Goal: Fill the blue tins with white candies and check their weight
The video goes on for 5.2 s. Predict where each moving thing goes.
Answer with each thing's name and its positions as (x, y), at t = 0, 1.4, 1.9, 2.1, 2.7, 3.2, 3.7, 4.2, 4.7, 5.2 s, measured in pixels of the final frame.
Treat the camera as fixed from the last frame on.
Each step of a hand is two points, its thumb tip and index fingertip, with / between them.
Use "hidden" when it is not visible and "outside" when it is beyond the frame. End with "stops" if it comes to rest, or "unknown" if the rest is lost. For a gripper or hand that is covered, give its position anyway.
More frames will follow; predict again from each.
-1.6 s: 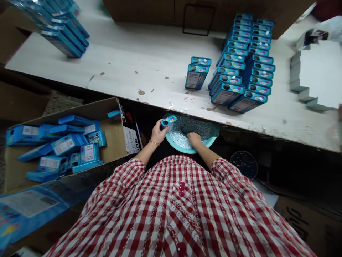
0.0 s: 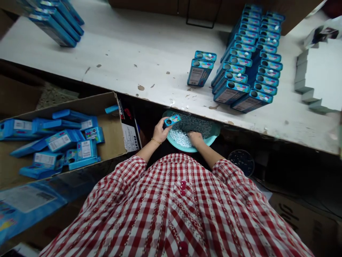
blue candy tin: (172, 121) (180, 124) (170, 121) (169, 121) (177, 123) (179, 124) (170, 124) (174, 123) (179, 125) (174, 121)
narrow metal scoop: (184, 132) (192, 125) (193, 129) (184, 135) (191, 129) (189, 127) (185, 134) (193, 130) (198, 131) (203, 132)
left hand: (171, 126)/(169, 118) (178, 128)/(179, 120) (170, 126)/(168, 118) (168, 126)/(166, 118) (175, 128)/(176, 120) (176, 129)/(176, 121) (170, 128)/(168, 121) (172, 128)/(172, 120) (175, 131)/(178, 122) (168, 126)/(171, 115)
right hand: (187, 139)/(188, 135) (201, 126)/(196, 127) (196, 136)/(196, 135) (186, 137)/(185, 136) (199, 132)/(193, 131) (201, 127)/(196, 128) (184, 138)/(185, 136) (202, 134)/(196, 132) unknown

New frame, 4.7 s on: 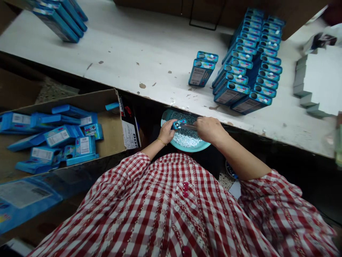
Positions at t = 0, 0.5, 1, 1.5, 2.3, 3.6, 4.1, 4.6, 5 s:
blue candy tin: (179, 124) (175, 119) (200, 90) (199, 80) stops
blue candy tin: (112, 106) (112, 106) (112, 106) (112, 106) (105, 100) hidden (174, 123) (177, 126) (180, 128)
narrow metal scoop: (198, 131) (203, 132) (188, 134) (195, 132) (195, 128) (196, 128) (196, 122) (184, 118) (182, 120)
left hand: (174, 130)/(178, 121) (169, 125)/(172, 113) (195, 95)/(195, 83) (169, 87)/(161, 72) (109, 103)/(104, 101) unknown

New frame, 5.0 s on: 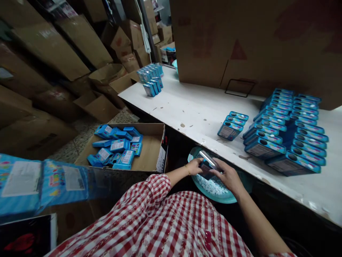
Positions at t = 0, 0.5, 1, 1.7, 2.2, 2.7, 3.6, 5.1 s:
blue candy tin: (206, 167) (197, 160) (196, 159) (203, 161) (204, 161) (199, 157) (205, 163) (203, 163)
narrow metal scoop: (209, 160) (218, 173) (210, 177) (218, 166) (223, 170) (209, 177) (217, 165) (214, 167)
left hand: (207, 174)/(207, 165) (197, 163)/(194, 155) (197, 163)/(194, 157) (203, 165)/(204, 157) (202, 165)/(202, 157) (200, 162)/(197, 154) (203, 166)/(205, 160) (201, 166)/(203, 160)
right hand: (214, 170)/(213, 162) (222, 177)/(223, 178) (208, 180)/(209, 177) (232, 173)/(223, 170) (233, 174)/(228, 173) (211, 182)/(210, 179) (226, 167)/(223, 166) (226, 171)/(221, 171)

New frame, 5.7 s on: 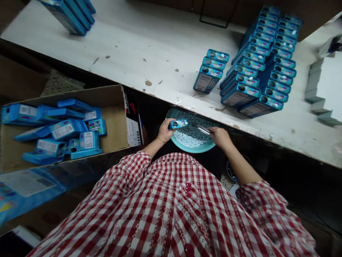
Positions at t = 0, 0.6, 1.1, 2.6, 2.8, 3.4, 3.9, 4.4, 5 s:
blue candy tin: (178, 124) (179, 124) (178, 124) (202, 87) stops
blue candy tin: (89, 141) (89, 141) (89, 141) (81, 114) (133, 117) (178, 128) (173, 145) (168, 153) (170, 123)
narrow metal scoop: (203, 130) (198, 132) (203, 132) (192, 136) (192, 136) (192, 136) (190, 134) (190, 127) (192, 129)
left hand: (177, 128)/(175, 121) (174, 128)/(177, 120) (170, 128)/(176, 121) (89, 114)/(71, 109) (132, 118)/(131, 105) (183, 135)/(177, 113) (173, 140)/(175, 133) (163, 160)/(173, 149) (171, 128)/(169, 119)
right hand: (211, 134)/(205, 131) (207, 137)/(200, 134) (215, 138)/(208, 135) (207, 119)/(204, 119) (213, 97)/(213, 85) (203, 131)/(197, 126) (198, 137)/(197, 138) (191, 138)/(194, 135) (198, 134)/(196, 134)

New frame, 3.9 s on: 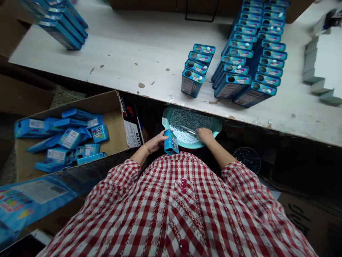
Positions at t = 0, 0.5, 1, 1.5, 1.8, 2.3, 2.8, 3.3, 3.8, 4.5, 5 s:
blue candy tin: (171, 143) (167, 150) (167, 121) (180, 123) (180, 122) (173, 118) (175, 119) (180, 122) (174, 119) (176, 121) (180, 122)
narrow metal scoop: (189, 131) (188, 123) (190, 125) (192, 122) (194, 121) (189, 132) (194, 125) stops
left hand: (169, 137)/(172, 130) (161, 157)/(170, 146) (167, 126)/(165, 117) (181, 126)/(183, 118) (180, 126)/(182, 119) (174, 123)/(171, 115) (176, 122)/(174, 115) (178, 126)/(180, 118) (174, 124)/(172, 116) (176, 125)/(177, 116) (178, 126)/(181, 118)
right hand: (197, 133)/(196, 133) (190, 134)/(193, 131) (195, 129)/(195, 130) (202, 121)/(198, 122) (203, 120)/(201, 121) (188, 135)/(189, 132) (204, 130)/(198, 127) (203, 122)/(199, 124) unknown

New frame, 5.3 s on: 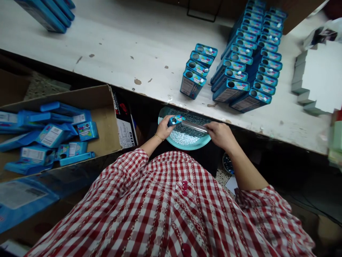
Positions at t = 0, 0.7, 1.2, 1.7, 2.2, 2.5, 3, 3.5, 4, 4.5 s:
blue candy tin: (175, 121) (170, 118) (175, 122) (180, 124) (180, 124) (172, 119) (173, 117) (177, 122) (176, 115) (192, 90)
narrow metal scoop: (195, 127) (185, 133) (188, 126) (191, 124) (200, 130) (182, 133) (190, 125) (190, 124) (201, 132) (199, 136)
left hand: (175, 125)/(175, 117) (170, 123)/(168, 115) (173, 127)/(175, 119) (181, 127)/(180, 121) (178, 127)/(178, 120) (170, 124)/(169, 116) (171, 122)/(171, 115) (173, 128)/(178, 119) (173, 120)/(173, 109) (192, 96)/(187, 66)
right hand: (207, 129)/(201, 127) (194, 137)/(189, 134) (200, 128)/(194, 130) (199, 127)/(197, 127) (210, 133)/(204, 129) (187, 135)/(183, 134) (200, 131)/(195, 128) (203, 126)/(199, 127) (212, 133)/(206, 131) (208, 138)/(201, 136)

